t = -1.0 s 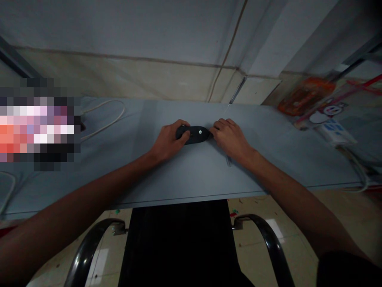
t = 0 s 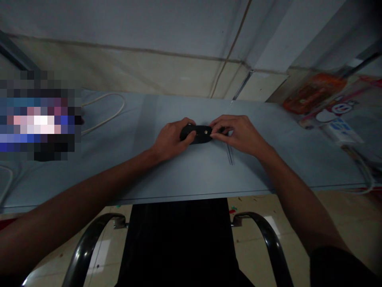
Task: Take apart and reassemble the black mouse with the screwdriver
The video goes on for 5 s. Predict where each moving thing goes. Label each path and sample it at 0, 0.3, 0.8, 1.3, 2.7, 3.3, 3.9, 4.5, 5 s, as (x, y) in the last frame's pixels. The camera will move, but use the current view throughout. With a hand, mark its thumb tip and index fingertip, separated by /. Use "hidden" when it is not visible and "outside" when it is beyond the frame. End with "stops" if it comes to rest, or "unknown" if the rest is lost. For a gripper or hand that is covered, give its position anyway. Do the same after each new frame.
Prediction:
black computer mouse: (197, 134) (198, 135) (200, 138) (199, 139) (201, 147) stops
black and yellow screwdriver: (227, 142) (227, 142) (227, 142) (227, 142) (245, 104) (243, 104) (244, 105) (248, 114) (247, 116)
left hand: (195, 132)/(195, 127) (197, 133)/(198, 128) (200, 142)/(204, 128) (201, 148)/(212, 135) (203, 157)/(215, 146) (202, 157)/(216, 147) (202, 157)/(216, 147) (202, 157)/(213, 145) (205, 158)/(214, 146)
right hand: (212, 134)/(212, 136) (210, 138)/(214, 135) (210, 138)/(211, 132) (224, 118)/(227, 120) (235, 103)/(257, 70) (232, 106)/(260, 71) (230, 110)/(262, 71) (252, 113)/(260, 89) (264, 112)/(275, 96)

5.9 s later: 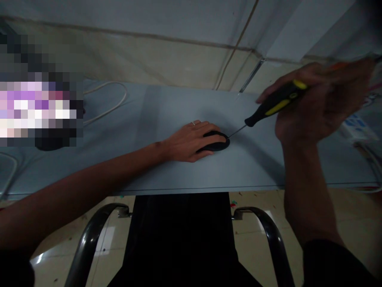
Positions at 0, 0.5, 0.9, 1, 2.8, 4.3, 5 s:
black and yellow screwdriver: (270, 108) (269, 101) (274, 109) (274, 106) (271, 109) (274, 112) (263, 95)
right hand: (307, 96)/(311, 77) (284, 101)/(297, 73) (291, 97)/(299, 80) (313, 89)/(293, 81) (297, 104)/(288, 86) (277, 101)/(279, 81) (269, 86)/(281, 66)

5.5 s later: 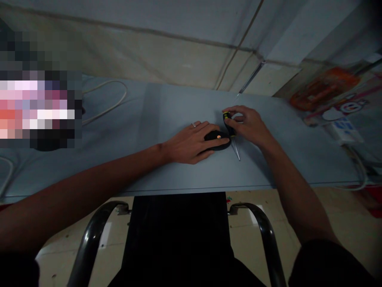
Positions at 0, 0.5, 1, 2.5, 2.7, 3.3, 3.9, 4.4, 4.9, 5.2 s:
black computer mouse: (214, 141) (219, 138) (220, 132) (209, 126) stops
black and yellow screwdriver: (231, 132) hidden hidden (232, 141) stops
left hand: (213, 151)/(227, 141) (211, 140)/(233, 138) (216, 150)/(232, 150) (202, 135)/(207, 119) (205, 134)/(208, 118) (204, 132)/(208, 119) stops
right hand: (224, 122)/(221, 114) (224, 122)/(216, 131) (222, 130)/(210, 123) (228, 129)/(222, 124) (225, 123)/(223, 123) (229, 115)/(227, 119) stops

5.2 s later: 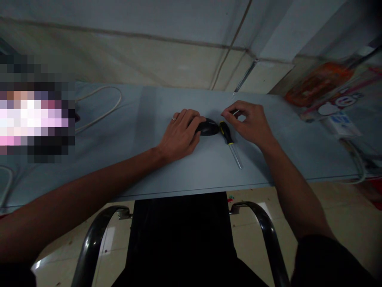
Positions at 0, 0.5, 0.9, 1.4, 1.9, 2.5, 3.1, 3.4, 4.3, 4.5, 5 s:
black and yellow screwdriver: (229, 140) (229, 140) (229, 140) (229, 140) (231, 128) (254, 100) (245, 112) (239, 105) (241, 107) (239, 102) (244, 102)
left hand: (198, 132)/(204, 121) (198, 132)/(205, 122) (198, 132)/(205, 123) (197, 135)/(206, 120) (200, 125)/(207, 114) (206, 138)/(210, 127) stops
right hand: (224, 114)/(223, 118) (224, 115)/(223, 118) (223, 116)/(222, 119) (221, 125)/(220, 123) (229, 111)/(219, 105) (259, 94)/(280, 68) (238, 96)/(242, 100) (226, 111)/(241, 108) (235, 101)/(229, 106) (237, 105)/(230, 106) (240, 101)/(235, 106)

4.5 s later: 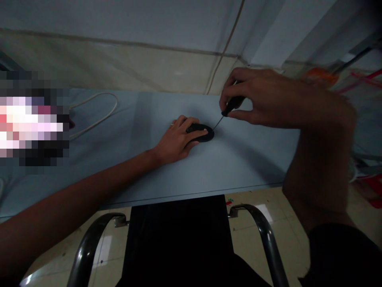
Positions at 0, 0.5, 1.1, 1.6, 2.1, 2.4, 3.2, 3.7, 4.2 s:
black and yellow screwdriver: (230, 107) (235, 107) (235, 109) (231, 107) (234, 109) (235, 108) (236, 107) (238, 108) (235, 106)
right hand: (228, 109)/(223, 111) (231, 105)/(227, 110) (232, 108)/(228, 114) (230, 112)/(222, 113) (230, 109)/(222, 114) (230, 107)/(224, 113) (233, 105)/(228, 112) (235, 115)/(229, 114) (230, 114)/(228, 111)

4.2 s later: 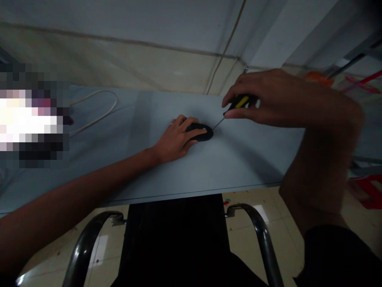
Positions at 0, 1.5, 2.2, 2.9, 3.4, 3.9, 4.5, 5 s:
black and yellow screwdriver: (234, 107) (242, 104) (251, 86) (224, 137) (226, 139) (222, 142) stops
left hand: (199, 141)/(206, 131) (193, 139)/(209, 131) (193, 140)/(210, 130) (193, 141)/(208, 131) (191, 141)/(206, 131) (191, 141)/(206, 131) (188, 141)/(205, 132) (185, 140)/(204, 133)
right hand: (229, 115)/(227, 112) (233, 112)/(225, 111) (251, 80)/(250, 63) (217, 129)/(215, 125) (217, 130)/(218, 127) (212, 131)/(212, 131) stops

